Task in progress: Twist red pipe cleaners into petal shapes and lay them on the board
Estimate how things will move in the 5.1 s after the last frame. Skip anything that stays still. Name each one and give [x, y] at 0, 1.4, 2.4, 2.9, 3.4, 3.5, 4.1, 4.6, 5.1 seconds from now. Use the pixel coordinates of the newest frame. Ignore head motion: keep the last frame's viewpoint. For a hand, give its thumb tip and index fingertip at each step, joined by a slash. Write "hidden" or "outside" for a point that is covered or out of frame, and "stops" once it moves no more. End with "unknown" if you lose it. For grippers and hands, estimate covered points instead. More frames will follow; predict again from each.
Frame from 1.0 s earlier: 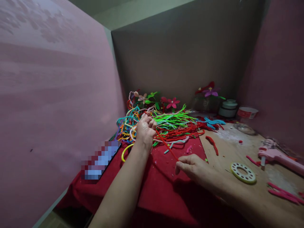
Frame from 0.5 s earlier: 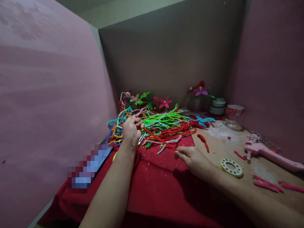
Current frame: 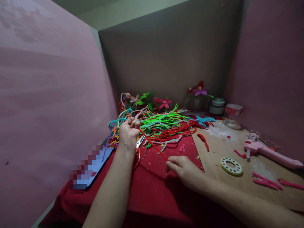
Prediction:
red pipe cleaner: [146, 137] [156, 130] [159, 124] [159, 125] [176, 138] [178, 139] [182, 137] stops
left hand: [133, 119]/[129, 119] [147, 120]/[145, 117] [156, 120]/[157, 119] [156, 120]/[157, 119] [175, 128]/[176, 127] [177, 130]/[179, 129] [184, 138]/[181, 141] [177, 138]/[179, 140] [178, 134]/[178, 134]
right hand: [167, 163]/[168, 173] [173, 152]/[173, 159] [178, 146]/[175, 149] [172, 155]/[171, 161] [181, 142]/[177, 147] [180, 144]/[179, 149] [181, 140]/[185, 144] [182, 143]/[186, 145] [184, 141]/[182, 143]

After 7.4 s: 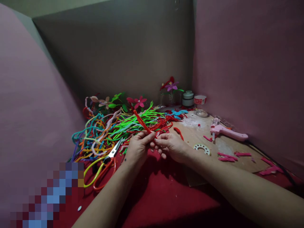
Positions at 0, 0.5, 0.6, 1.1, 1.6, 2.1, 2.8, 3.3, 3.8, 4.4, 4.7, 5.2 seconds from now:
red pipe cleaner: [146, 128] [144, 128] [144, 128] [143, 129] [145, 129] [144, 129] [144, 133] [148, 135] [154, 132] [160, 131] [157, 134] [156, 136]
left hand: [156, 133]/[154, 136] [154, 132]/[151, 136] [153, 132]/[151, 136] [155, 132]/[154, 133] [154, 132]/[153, 134] [153, 132]/[151, 134] [146, 128]/[145, 132] [154, 133]/[152, 139] [157, 133]/[155, 136] [164, 145]/[158, 139] [160, 139]/[157, 136] [155, 140]/[157, 140]
right hand: [153, 140]/[156, 144] [154, 141]/[153, 146] [156, 139]/[153, 144] [158, 137]/[156, 136] [156, 138]/[158, 140] [157, 137]/[156, 139] [153, 148]/[157, 151] [154, 142]/[156, 148] [154, 141]/[159, 142] [159, 136]/[162, 137] [157, 139]/[160, 139] [156, 145]/[161, 145]

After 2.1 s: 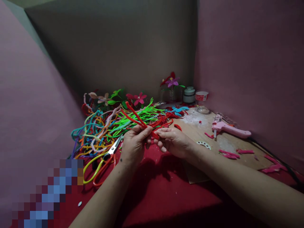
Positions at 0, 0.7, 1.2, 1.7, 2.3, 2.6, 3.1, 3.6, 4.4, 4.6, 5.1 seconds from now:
red pipe cleaner: [143, 125] [144, 130] [148, 131] [153, 129] [160, 128] [157, 131] [155, 133] [154, 135] [153, 135] [156, 133] [154, 137]
left hand: [153, 129]/[151, 131] [145, 124]/[144, 129] [154, 130]/[152, 136] [156, 130]/[155, 133] [164, 142]/[158, 136] [160, 136]/[157, 133] [155, 137]/[157, 137] [154, 142]/[153, 147] [154, 139]/[153, 142] [158, 136]/[153, 143] [153, 135]/[153, 136]
right hand: [156, 134]/[156, 137] [152, 146]/[157, 148] [154, 139]/[156, 145] [154, 138]/[159, 139] [158, 133]/[162, 134] [157, 136]/[160, 136] [156, 142]/[161, 142] [156, 146]/[158, 148] [156, 142]/[159, 145] [157, 141]/[158, 145] [156, 139]/[158, 144]

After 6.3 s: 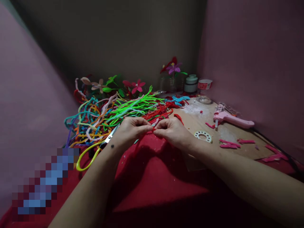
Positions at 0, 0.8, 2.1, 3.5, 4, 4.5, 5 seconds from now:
red pipe cleaner: [153, 130] [156, 137] [155, 141] [158, 123] [158, 125] [159, 125] [160, 122]
left hand: [154, 127]/[151, 131] [152, 123]/[150, 126] [156, 125]/[149, 129] [154, 129]/[156, 132] [157, 134]/[156, 136] [151, 133]/[159, 135] [158, 129]/[154, 118]
right hand: [155, 132]/[156, 137] [152, 135]/[151, 137] [151, 133]/[151, 142] [161, 130]/[164, 132] [159, 132]/[164, 134] [160, 132]/[163, 132] [160, 123]/[163, 124]

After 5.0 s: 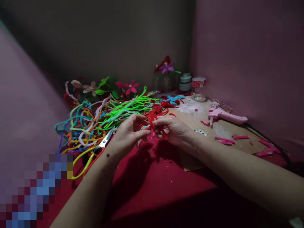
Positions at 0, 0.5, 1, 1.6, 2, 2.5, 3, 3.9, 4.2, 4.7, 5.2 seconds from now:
red pipe cleaner: [154, 124] [156, 124] [155, 125] [157, 124] [151, 119] [148, 116] [148, 118] [153, 123] [150, 124] [149, 123] [154, 125]
left hand: [153, 130]/[148, 120] [158, 132]/[154, 135] [154, 137]/[154, 130] [156, 124]/[152, 131] [150, 122]/[150, 127] [151, 124]/[146, 124] [149, 127]/[147, 127] [152, 128]/[153, 129] [147, 129]/[148, 133] [148, 128]/[151, 128] [156, 132]/[153, 139]
right hand: [155, 124]/[157, 125] [154, 119]/[157, 121] [153, 120]/[157, 123] [154, 119]/[159, 121] [152, 121]/[157, 123] [154, 116]/[157, 116] [151, 119]/[157, 120] [152, 117]/[155, 122] [153, 117]/[155, 122] [152, 120]/[155, 122] [152, 117]/[157, 124]

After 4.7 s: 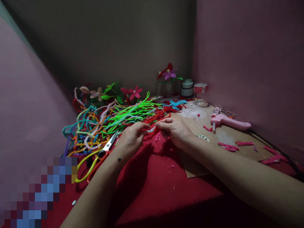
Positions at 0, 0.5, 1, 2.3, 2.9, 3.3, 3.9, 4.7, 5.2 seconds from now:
left hand: [151, 133]/[154, 132] [159, 136]/[156, 143] [156, 135]/[154, 142] [154, 133]/[155, 135] [149, 130]/[151, 133] [153, 128]/[154, 128] [155, 133]/[154, 137] [155, 131]/[154, 135] [154, 131]/[156, 134]
right hand: [155, 125]/[158, 127] [156, 121]/[160, 129] [155, 123]/[157, 128] [152, 128]/[153, 131] [152, 134]/[153, 132] [153, 134]/[153, 135] [157, 132]/[158, 134] stops

